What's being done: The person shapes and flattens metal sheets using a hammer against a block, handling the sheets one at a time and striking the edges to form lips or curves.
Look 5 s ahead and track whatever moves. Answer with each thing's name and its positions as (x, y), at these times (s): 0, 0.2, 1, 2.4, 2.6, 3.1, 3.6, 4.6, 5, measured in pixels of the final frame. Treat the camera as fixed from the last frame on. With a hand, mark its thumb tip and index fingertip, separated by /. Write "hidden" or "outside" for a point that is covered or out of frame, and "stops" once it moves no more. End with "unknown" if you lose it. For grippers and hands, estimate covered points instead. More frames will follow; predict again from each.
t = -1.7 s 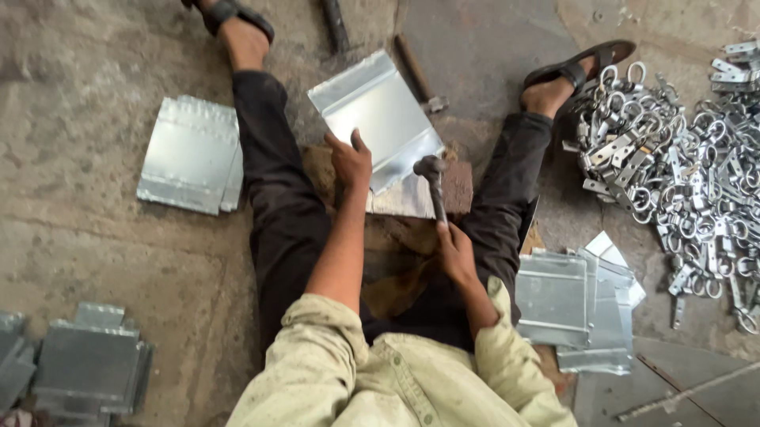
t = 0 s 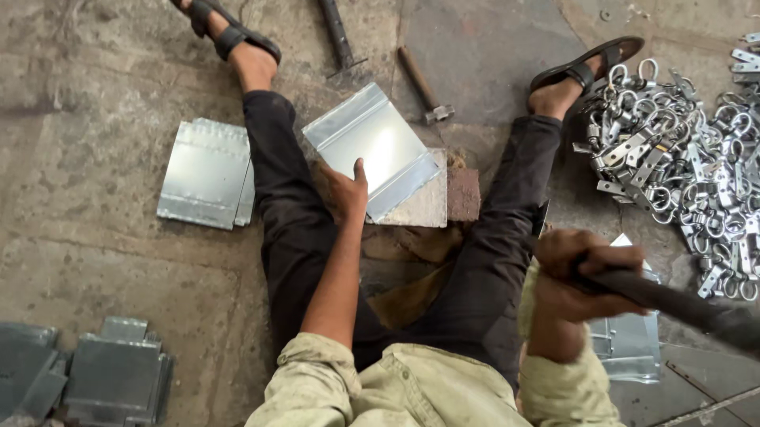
dark-handled ball-peen hammer: (665, 299) (456, 204) (470, 184) (477, 177) (441, 195) (439, 199) (434, 189) (445, 197) (436, 202)
left hand: (360, 161)/(319, 162) (359, 159)/(322, 161) (348, 159)/(310, 162) (350, 154)/(314, 160) (351, 155)/(312, 163) (360, 194)/(330, 177) (341, 279)/(320, 253) outside (94, 261)/(100, 236)
right hand: (612, 292)/(573, 261) (455, 229)/(461, 224) (478, 212)/(468, 227) (465, 204)/(460, 214) (446, 224)/(449, 234) (437, 218)/(430, 228) (427, 209)/(425, 214) (435, 223)/(438, 216) (430, 231)/(439, 211)

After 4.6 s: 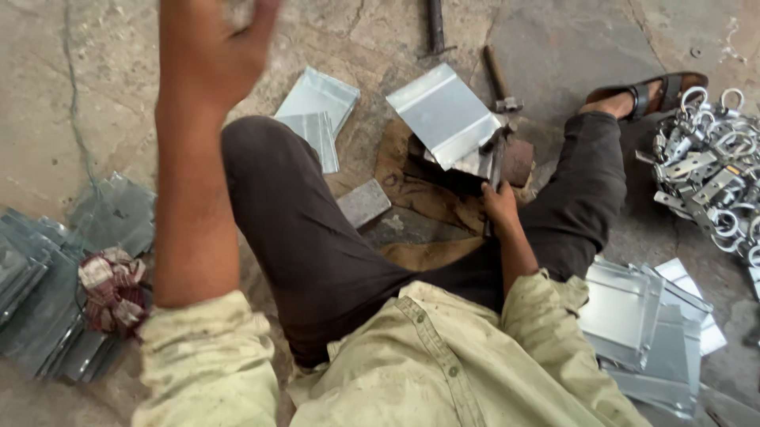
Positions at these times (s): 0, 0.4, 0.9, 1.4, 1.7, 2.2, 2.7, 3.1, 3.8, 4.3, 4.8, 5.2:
galvanized metal sheet with creased edges: (443, 115) (443, 115) (443, 115) (443, 115) (443, 115) (446, 147) (441, 147) (441, 146) (438, 146) (440, 149) stops
dark-handled ball-peen hammer: (496, 164) (486, 162) (489, 163) (485, 167) (492, 187) (492, 186) (495, 183) (490, 195) (620, 241) (634, 182) (607, 145) (493, 189)
left hand: (258, 8)/outside (258, 92)/(263, 89) (294, 107)/(294, 107) (322, 114)/(320, 114) (360, 54)/(359, 49) (429, 115)/(408, 86) (426, 131)/(393, 127) (426, 129)/(396, 133) (422, 129)/(393, 133) (422, 132)/(393, 132) (422, 138)/(395, 138) (423, 136)/(396, 139)
right hand: (483, 183)/(487, 183) (476, 185)/(488, 174) (480, 181)/(489, 171) (479, 190)/(491, 179) (487, 209)/(500, 201) (482, 207)/(490, 202) (493, 197)/(483, 210) (485, 213)/(483, 225) (554, 211)/(536, 200) (569, 181)/(545, 183) (559, 182)/(552, 192) (500, 206)/(495, 219)

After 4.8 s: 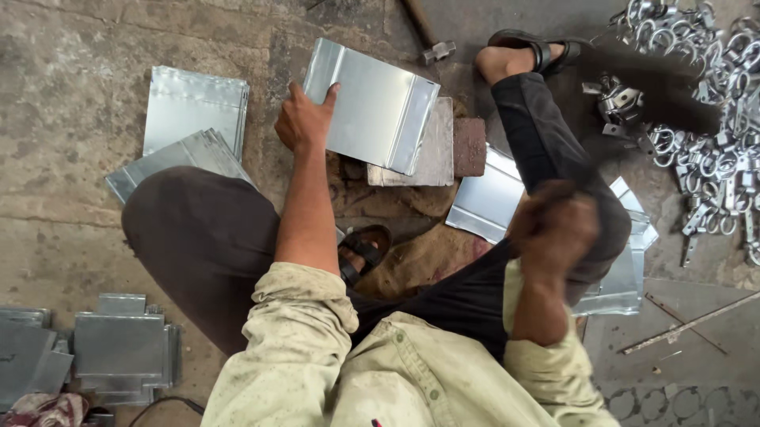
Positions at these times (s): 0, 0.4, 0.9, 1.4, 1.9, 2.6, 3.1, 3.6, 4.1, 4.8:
galvanized metal sheet with creased edges: (369, 106) (369, 101) (369, 103) (370, 108) (370, 114) (368, 117) (367, 119) (370, 107) (363, 95) (350, 69)
dark-handled ball-peen hammer: (612, 148) (450, 161) (565, 194) (689, 214) (659, 123) (643, 117) (537, 107) (492, 126) (439, 154) (457, 143)
left hand: (338, 88)/(297, 91) (339, 87)/(300, 94) (338, 87)/(300, 94) (337, 89)/(302, 95) (337, 92)/(300, 95) (335, 95)/(298, 97) (333, 96)/(299, 102) (338, 87)/(299, 89) (328, 76)/(289, 86) (305, 62)/(302, 84)
right hand: (551, 208)/(536, 205) (464, 188)/(458, 198) (513, 193)/(504, 179) (620, 204)/(585, 185) (591, 181)/(569, 172) (565, 162)/(539, 158) (510, 148)/(494, 160) (478, 158)/(469, 175) (451, 177)/(449, 186) (462, 171)/(450, 185)

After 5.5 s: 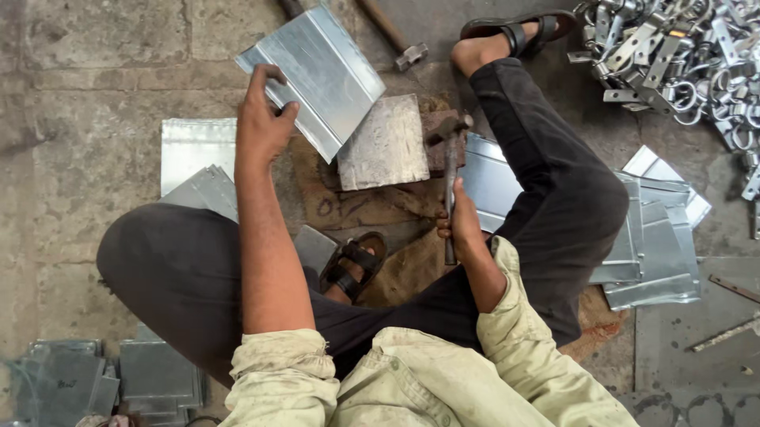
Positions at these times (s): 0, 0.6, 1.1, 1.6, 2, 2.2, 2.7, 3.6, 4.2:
galvanized metal sheet with creased edges: (312, 81) (336, 115) (353, 130) (352, 110) (354, 108) (356, 107) (354, 112) (344, 113) (338, 112)
dark-handled ball-peen hammer: (451, 166) (444, 148) (420, 173) (417, 166) (517, 123) (628, 249) (542, 120) (590, 180) (427, 167)
left hand: (297, 104)/(278, 80) (284, 113)/(246, 94) (328, 133)/(292, 135) (329, 112)/(298, 120) (330, 113)/(300, 119) (332, 110)/(301, 117) (328, 116)/(297, 121) (321, 112)/(287, 111) (314, 109)/(278, 107)
right hand: (462, 179)/(444, 200) (447, 176)/(436, 192) (423, 203)/(421, 214) (418, 195)/(420, 208) (477, 183)/(465, 188) (571, 244)/(535, 204) (510, 186)/(496, 181) (519, 205)/(496, 186) (443, 189)/(443, 206)

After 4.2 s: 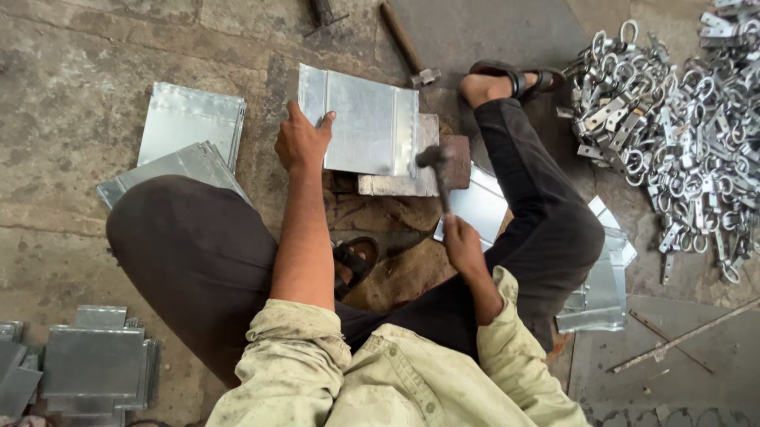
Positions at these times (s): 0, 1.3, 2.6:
dark-handled ball-peen hammer: (442, 190) (474, 148) (445, 142)
right hand: (457, 213)/(453, 229) (459, 179)/(450, 197) (444, 170)/(442, 186)

